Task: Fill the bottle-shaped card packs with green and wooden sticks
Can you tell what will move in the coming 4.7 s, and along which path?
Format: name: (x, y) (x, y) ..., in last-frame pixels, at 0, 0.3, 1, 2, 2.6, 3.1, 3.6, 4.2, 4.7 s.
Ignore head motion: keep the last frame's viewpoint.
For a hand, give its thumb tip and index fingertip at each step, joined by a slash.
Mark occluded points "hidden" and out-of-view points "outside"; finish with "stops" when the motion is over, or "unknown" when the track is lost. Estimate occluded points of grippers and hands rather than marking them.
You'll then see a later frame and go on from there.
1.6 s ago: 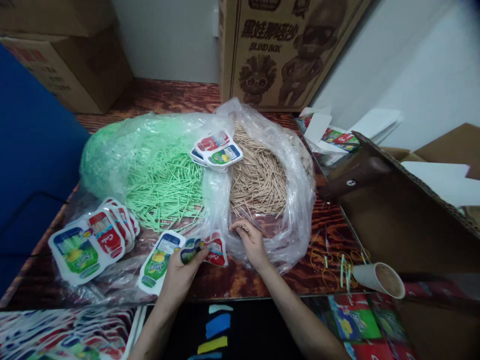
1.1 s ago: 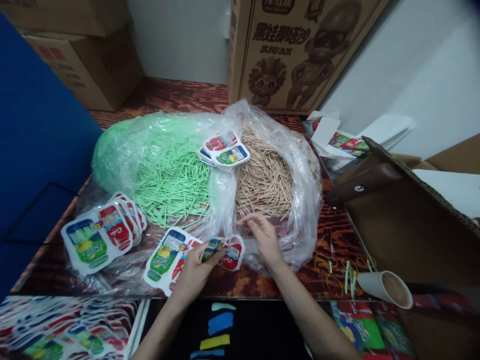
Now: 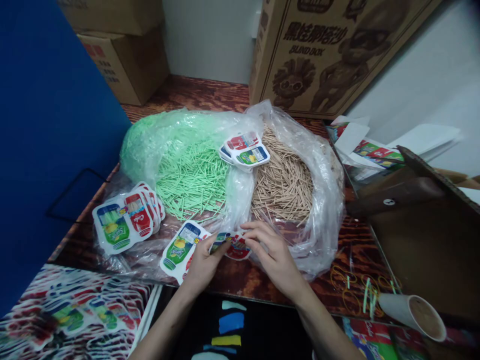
bottle-shaped card pack: (231, 245) (223, 246) (127, 217) stops
bunch of green sticks: hidden hidden hidden hidden (215, 209) (209, 208) (209, 211) (232, 247) (229, 253)
left hand: (231, 242)/(232, 246) (224, 242)/(226, 244) (119, 217)/(100, 210) (107, 227)/(87, 219) (192, 189)/(189, 182) (202, 182)/(207, 184) (191, 189)/(200, 188) (194, 193)/(197, 185) (200, 226)/(206, 220)
right hand: (249, 239)/(242, 243) (236, 244)/(228, 244) (205, 205)/(199, 200) (200, 206)/(198, 203) (203, 199)/(206, 204) (202, 206)/(204, 206) (201, 216)/(205, 218) (225, 249)/(222, 252) (223, 252)/(217, 258)

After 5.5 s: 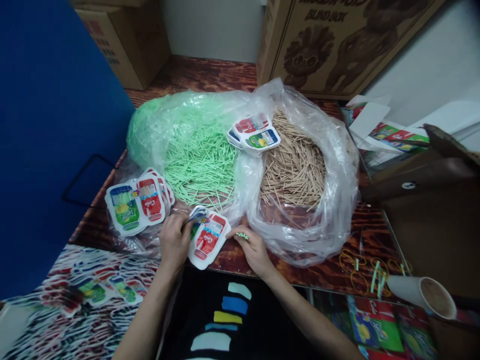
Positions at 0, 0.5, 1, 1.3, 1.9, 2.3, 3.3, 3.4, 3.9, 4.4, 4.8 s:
bottle-shaped card pack: (201, 235) (198, 232) (196, 233) (218, 243) (216, 245) (219, 242) (230, 241) (229, 250) (246, 237) (245, 234) (238, 234)
bunch of green sticks: (242, 236) (243, 235) (244, 234) (254, 206) (219, 181) (223, 188) (221, 228) hidden hidden hidden hidden
left hand: (191, 219)/(192, 222) (183, 221)/(187, 217) (179, 222)/(183, 218) (203, 226)/(210, 225) (204, 226)/(210, 228) (208, 223)/(212, 225) (224, 242)/(222, 233) (225, 252)/(219, 251) (242, 236)/(242, 236) (248, 230)/(245, 234) (242, 231)/(240, 232)
right hand: (236, 234)/(227, 238) (236, 234)/(228, 237) (237, 234)/(229, 238) (250, 200)/(248, 201) (210, 180)/(215, 183) (220, 175)/(221, 179) (233, 225)/(217, 226) (232, 230)/(220, 227) (257, 229)/(264, 242) (273, 206)/(266, 217) (276, 182)/(268, 177)

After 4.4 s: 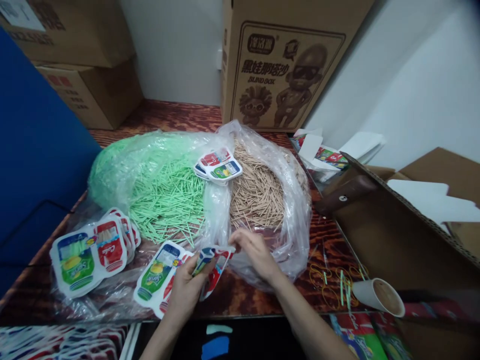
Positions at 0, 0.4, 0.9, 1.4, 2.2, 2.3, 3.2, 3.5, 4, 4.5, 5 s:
bottle-shaped card pack: (210, 267) (205, 269) (201, 269) (205, 270) (210, 268) (210, 268) (209, 269) (212, 269) (214, 270) (218, 270) (223, 266)
bunch of wooden sticks: hidden hidden hidden (249, 192) (248, 235) (248, 237) (245, 241) (245, 240) (245, 239) (246, 237) (246, 232)
left hand: (214, 262)/(213, 267) (209, 264)/(209, 265) (206, 265)/(205, 269) (209, 265)/(208, 269) (213, 264)/(211, 266) (214, 265)/(212, 267) (212, 265)/(210, 270) (215, 265)/(212, 269) (217, 266)/(214, 270) (219, 267)/(219, 271) (224, 263)/(224, 265)
right hand: (235, 233)/(231, 245) (243, 207)/(235, 203) (241, 208)/(237, 207) (245, 192)/(246, 199) (242, 233)/(238, 232) (242, 234)/(238, 234) (238, 238)/(234, 239) (238, 237)/(233, 239) (238, 237)/(233, 239) (238, 235)/(234, 236) (238, 231)/(233, 234)

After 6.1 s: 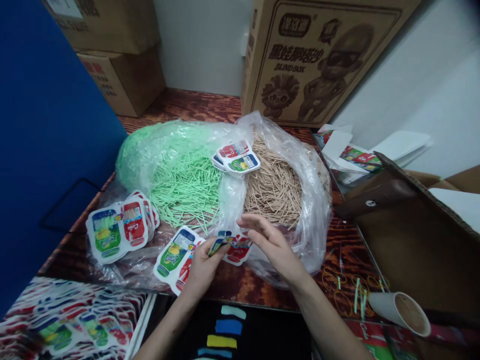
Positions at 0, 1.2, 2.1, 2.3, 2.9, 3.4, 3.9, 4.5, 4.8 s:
bottle-shaped card pack: (230, 246) (124, 227) (116, 227) stops
bunch of green sticks: hidden hidden (197, 198) (207, 199) (209, 210) (217, 238) (223, 262) (228, 258) (228, 258)
left hand: (229, 245)/(229, 247) (111, 228)/(85, 218) (128, 235)/(121, 224) (162, 227)/(165, 221) (176, 215)/(178, 207) (187, 233)/(189, 219) (186, 254)/(178, 237) (176, 249)/(174, 248) (175, 248)/(173, 252)
right hand: (248, 232)/(241, 220) (199, 215)/(199, 219) (191, 197)/(195, 200) (192, 193)/(198, 197) (194, 204)/(196, 205) (208, 240)/(208, 246) (216, 263)/(210, 266) (219, 257)/(212, 261) (219, 257)/(212, 261)

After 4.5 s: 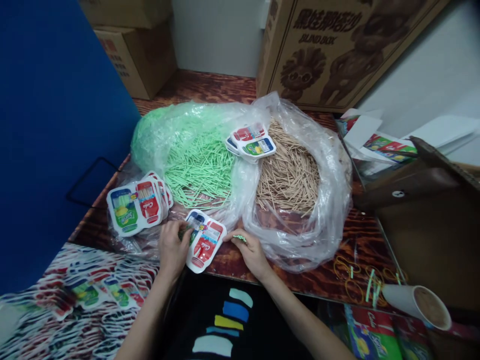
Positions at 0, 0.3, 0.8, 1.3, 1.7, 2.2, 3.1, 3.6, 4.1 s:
bottle-shaped card pack: (199, 239) (198, 239) (195, 237) (202, 238) (202, 238) (203, 240) (230, 240) (234, 238) (245, 231)
bunch of green sticks: (240, 239) (240, 239) (240, 237) (241, 238) (241, 237) (228, 197) (236, 199) (231, 213) hidden
left hand: (190, 228)/(188, 227) (188, 226)/(186, 231) (183, 226)/(185, 223) (187, 226)/(189, 224) (186, 228)/(188, 226) (187, 230)/(189, 227) (217, 220)/(221, 220) (221, 218)/(225, 216) (235, 227)/(235, 217)
right hand: (232, 237)/(224, 241) (232, 237)/(225, 241) (232, 237)/(225, 240) (232, 237)/(226, 241) (232, 237)/(226, 239) (220, 200)/(222, 204) (229, 195)/(225, 199) (236, 218)/(228, 202) (244, 213)/(228, 213)

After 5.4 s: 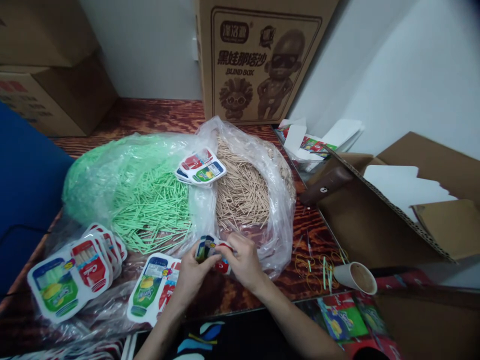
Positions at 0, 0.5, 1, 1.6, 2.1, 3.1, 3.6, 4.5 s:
bottle-shaped card pack: (215, 254) (213, 254) (214, 255) (207, 253) stops
bunch of wooden sticks: hidden hidden hidden (260, 194) (249, 211) (235, 239) stops
left hand: (218, 255)/(213, 254) (213, 250)/(212, 253) (215, 251)/(214, 253) (207, 250)/(207, 252) (204, 249)/(205, 249) (203, 250)/(202, 246) (204, 250)/(203, 246) (205, 252)/(205, 249)
right hand: (217, 245)/(230, 258) (267, 199)/(263, 203) (268, 200)/(265, 200) (259, 186)/(261, 192) (246, 205)/(246, 204) (229, 238)/(225, 242) stops

